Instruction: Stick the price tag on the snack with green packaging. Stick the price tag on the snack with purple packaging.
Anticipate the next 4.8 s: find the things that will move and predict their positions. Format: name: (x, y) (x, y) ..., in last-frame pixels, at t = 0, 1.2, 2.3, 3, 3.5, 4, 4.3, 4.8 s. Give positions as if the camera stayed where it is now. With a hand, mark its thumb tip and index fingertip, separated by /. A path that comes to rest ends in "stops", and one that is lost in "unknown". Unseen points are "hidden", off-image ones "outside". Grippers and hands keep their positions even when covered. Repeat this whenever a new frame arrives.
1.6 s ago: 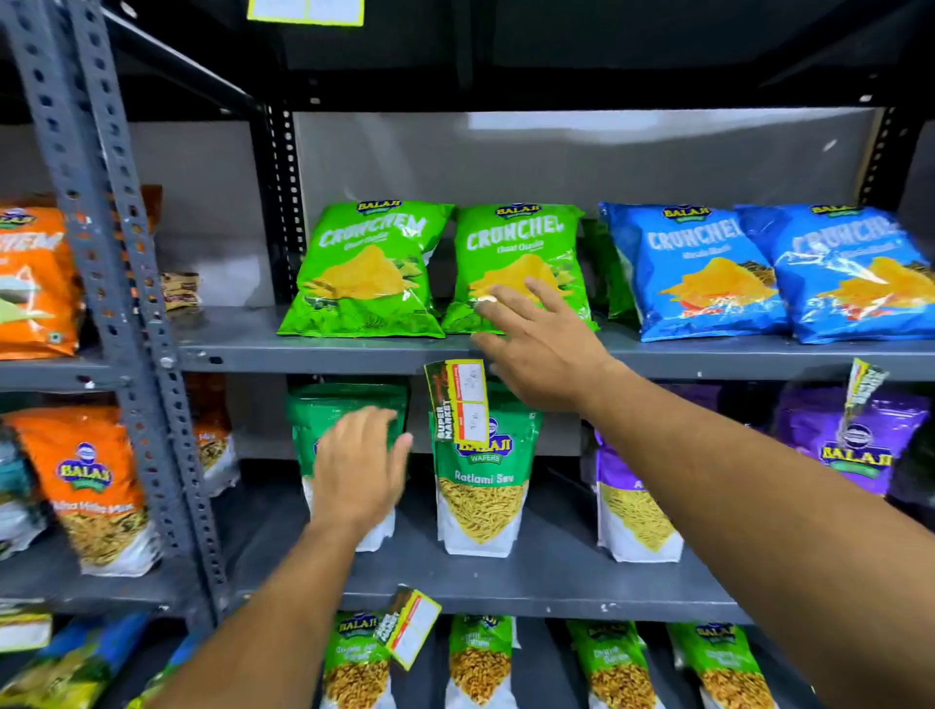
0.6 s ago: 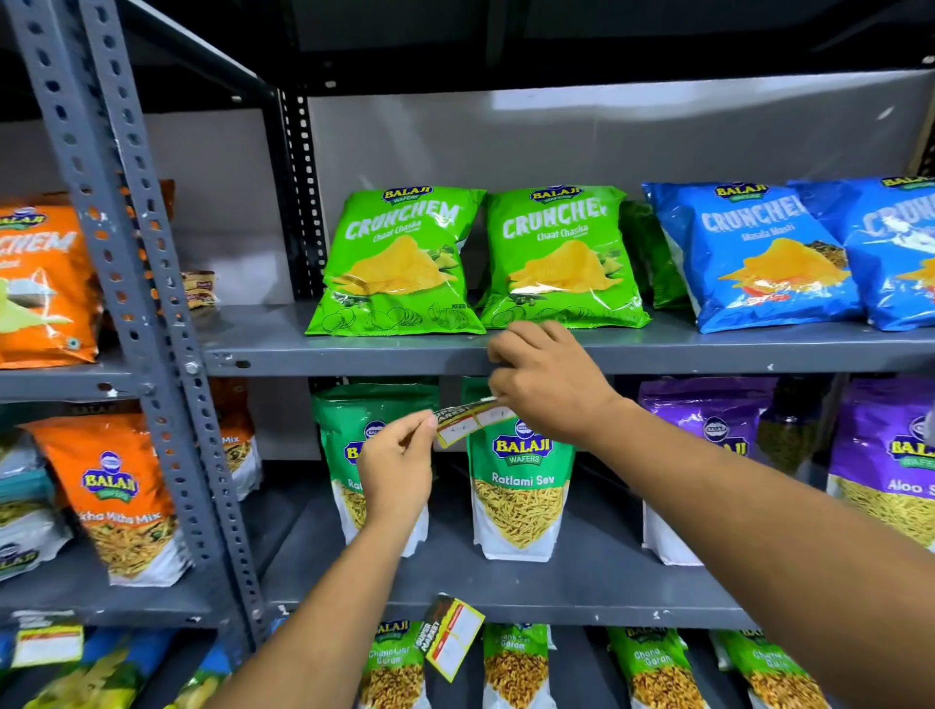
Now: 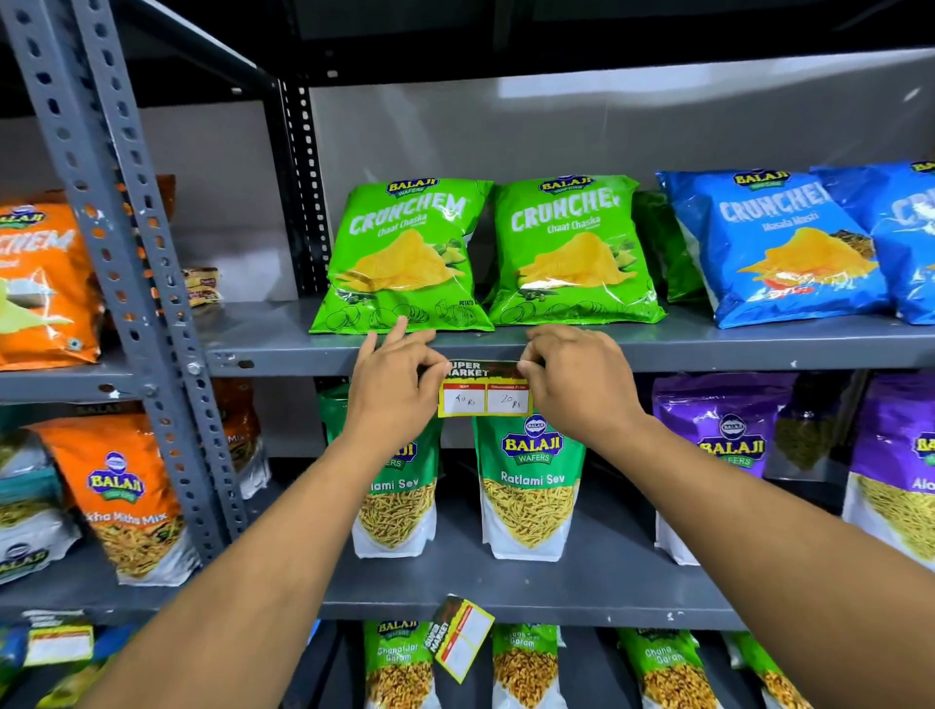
left hand: (443, 368)/(445, 377) (760, 452)/(736, 424) outside outside outside/(931, 354) outside/(927, 324) outside/(919, 327) (909, 593)/(909, 562)
right hand: (523, 363)/(526, 369) (887, 443)/(866, 438) outside outside outside outside outside outside

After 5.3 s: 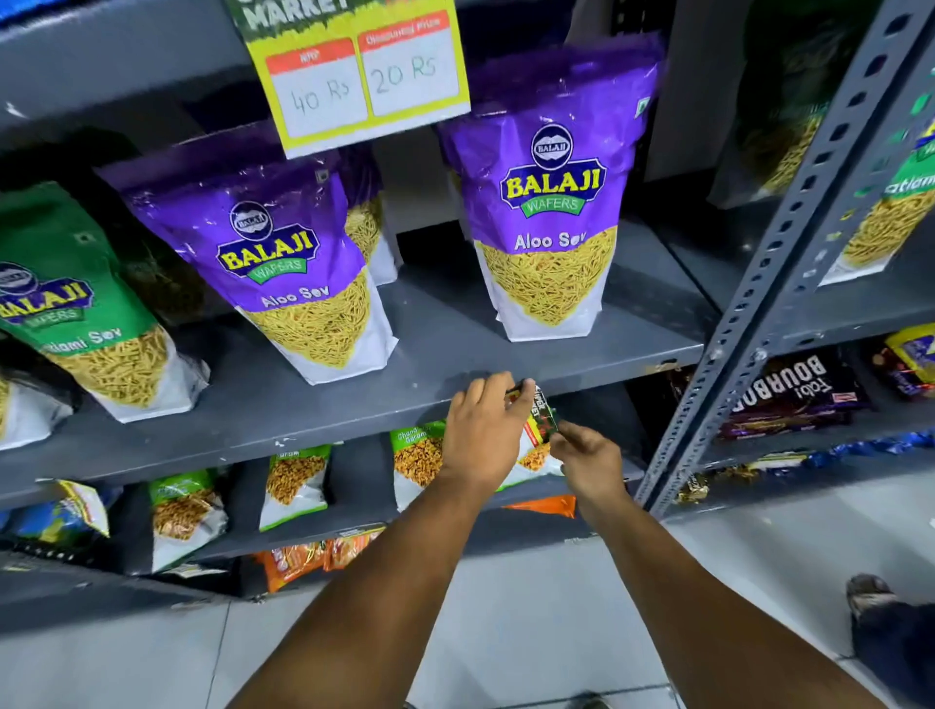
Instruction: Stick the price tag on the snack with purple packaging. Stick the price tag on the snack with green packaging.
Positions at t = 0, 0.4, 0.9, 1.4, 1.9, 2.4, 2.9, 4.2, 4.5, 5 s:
yellow supermarket price tag: (538, 420) (537, 436) (544, 450) (522, 427) (523, 416) (522, 411) (515, 409) hidden hidden hidden
yellow supermarket price tag: (85, 504) (85, 504) (85, 504) (85, 504) (85, 504) (85, 504) (85, 504) (84, 504) (58, 521) (84, 509)
left hand: (501, 430)/(520, 392) (508, 425)/(530, 390) (497, 440)/(508, 425) (468, 439)/(476, 437) (471, 416)/(478, 410) (476, 411)/(474, 402) (501, 392)/(472, 389) (88, 513)/(88, 504) (49, 525)/(47, 528) (60, 511)/(49, 517)
right hand: (554, 440)/(554, 430) (566, 451)/(562, 456) (587, 451)/(579, 455) (562, 407)/(559, 416) (565, 389)/(557, 391) (559, 386)/(569, 380) (541, 382)/(574, 361) (56, 495)/(47, 468) (46, 495)/(63, 487) (116, 500)/(121, 505)

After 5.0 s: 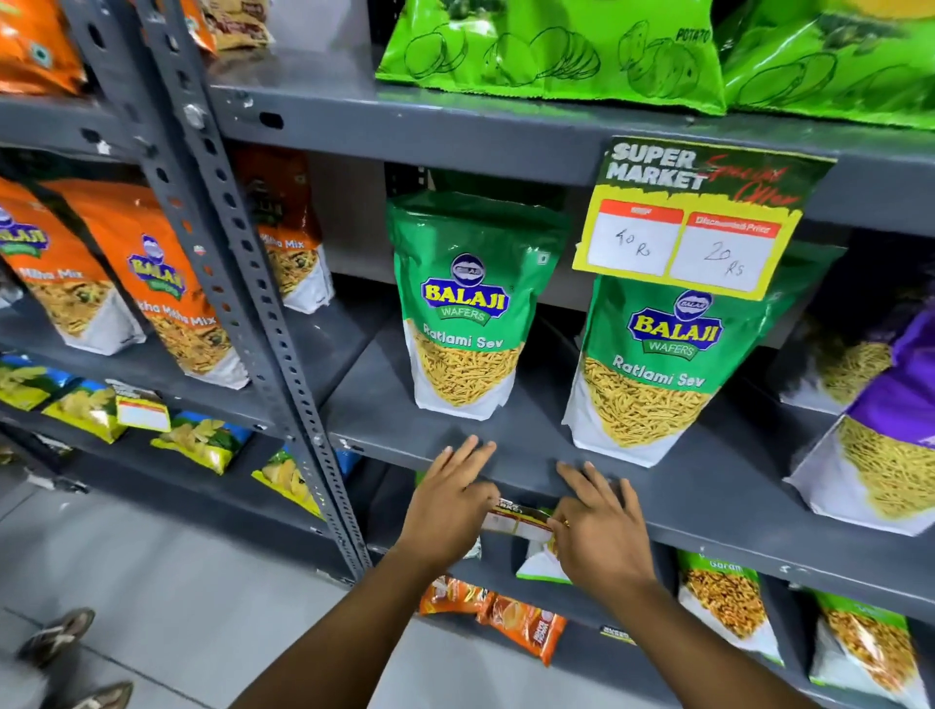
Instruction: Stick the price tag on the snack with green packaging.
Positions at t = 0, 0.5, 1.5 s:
yellow supermarket price tag: (519, 519) (537, 512) (534, 505)
left hand: (482, 505)/(482, 510) (493, 509)/(498, 508) (517, 483)/(500, 456)
right hand: (556, 528)/(560, 536) (576, 510)/(574, 518) (563, 504)/(575, 486)

